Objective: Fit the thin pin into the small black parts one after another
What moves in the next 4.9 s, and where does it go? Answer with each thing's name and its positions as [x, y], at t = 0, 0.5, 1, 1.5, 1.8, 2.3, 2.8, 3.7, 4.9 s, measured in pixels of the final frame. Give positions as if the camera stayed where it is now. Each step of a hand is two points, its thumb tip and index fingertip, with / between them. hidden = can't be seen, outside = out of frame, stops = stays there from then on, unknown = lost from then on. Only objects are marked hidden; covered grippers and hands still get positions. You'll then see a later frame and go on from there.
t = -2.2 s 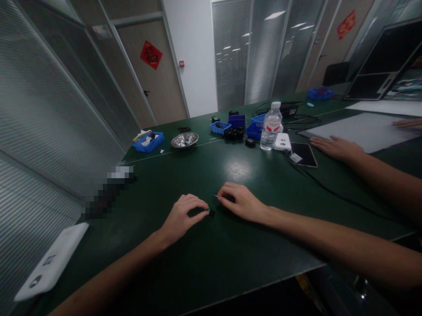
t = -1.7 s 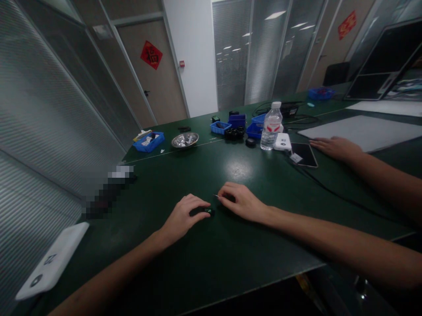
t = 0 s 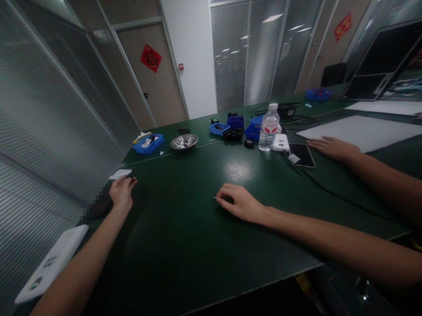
small black plastic part: hidden hidden hidden hidden hidden hidden hidden [208, 223] [205, 207]
left hand: [132, 179]/[126, 177] [132, 179]/[127, 177] [132, 179]/[127, 178] [132, 178]/[128, 177] [132, 178]/[129, 177] [134, 179]/[131, 177] [136, 179]/[132, 176] [212, 225]/[220, 223] [204, 211]/[209, 205]
right hand: [219, 201]/[219, 202] [220, 201]/[218, 202] [220, 201]/[218, 202] [220, 202]/[218, 202] [219, 201]/[218, 202] [219, 202]/[218, 202] [219, 202]/[218, 203] [220, 201]/[219, 202] [219, 210]/[216, 209]

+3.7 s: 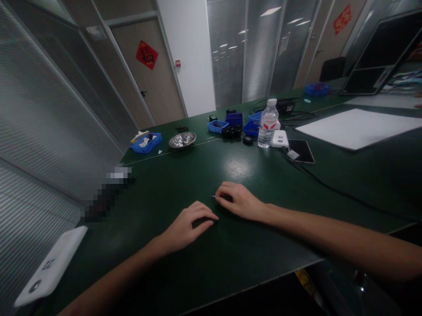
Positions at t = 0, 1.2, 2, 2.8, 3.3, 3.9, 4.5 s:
thin metal pin tool with black handle: [220, 197] [217, 204] [218, 205] [218, 207] stops
small black plastic part: [207, 221] [204, 206] [205, 207] [204, 209] stops
left hand: [211, 224]/[219, 221] [202, 209]/[208, 203] [204, 211]/[209, 204] [205, 214]/[210, 208] stops
right hand: [219, 199]/[218, 200] [218, 208]/[215, 207] [218, 208]/[216, 207] [218, 210]/[216, 210] [218, 211]/[216, 210] [218, 214]/[216, 212] [218, 215]/[218, 213]

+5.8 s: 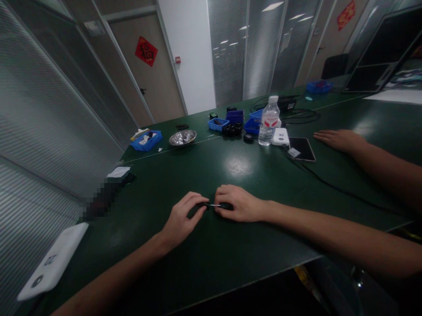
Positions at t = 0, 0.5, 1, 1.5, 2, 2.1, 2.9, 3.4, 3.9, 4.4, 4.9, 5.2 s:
small black plastic part: [202, 206] [203, 207] [204, 208] [206, 209] [205, 209] [205, 209] [202, 208] [160, 180] [136, 180] stops
left hand: [203, 209]/[209, 202] [205, 211]/[211, 204] [205, 210]/[211, 206] [199, 203]/[209, 200] [200, 204]/[207, 202] [199, 202]/[207, 201] [204, 211]/[209, 206] [161, 183]/[161, 178] [136, 182]/[134, 178] [130, 182]/[127, 182] stops

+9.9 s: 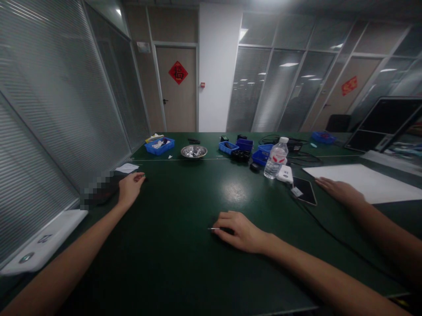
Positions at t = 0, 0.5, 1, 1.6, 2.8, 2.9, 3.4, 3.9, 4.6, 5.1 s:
left hand: [145, 177]/[144, 174] [145, 177]/[143, 177] [143, 179]/[143, 178] [148, 181]/[147, 180] [145, 181]/[142, 178] [145, 181]/[141, 179] [142, 182]/[140, 184] [143, 184]/[141, 186] [139, 179]/[141, 178] [143, 180]/[145, 181]

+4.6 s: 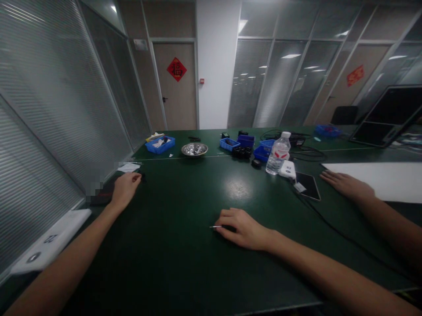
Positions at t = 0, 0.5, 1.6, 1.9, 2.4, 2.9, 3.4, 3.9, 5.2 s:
thin metal pin tool with black handle: [220, 226] [221, 227] [220, 220] [220, 221] [219, 223] [217, 223] [218, 219] stops
small black plastic part: hidden [143, 179] [207, 220] [207, 222] [207, 223] [207, 223] [208, 224] [208, 224] [203, 212]
left hand: [140, 178]/[141, 177] [144, 180]/[146, 180] [202, 224]/[211, 202] [204, 227]/[211, 204] [205, 227]/[211, 222] [206, 228]/[214, 222] [204, 217]/[210, 219] [202, 214]/[206, 209] [203, 215]/[205, 210]
right hand: [220, 232]/[216, 231] [220, 232]/[216, 232] [221, 224]/[216, 222] [221, 225]/[221, 223] [219, 226]/[220, 225] [217, 225]/[216, 223] [217, 222]/[217, 222] stops

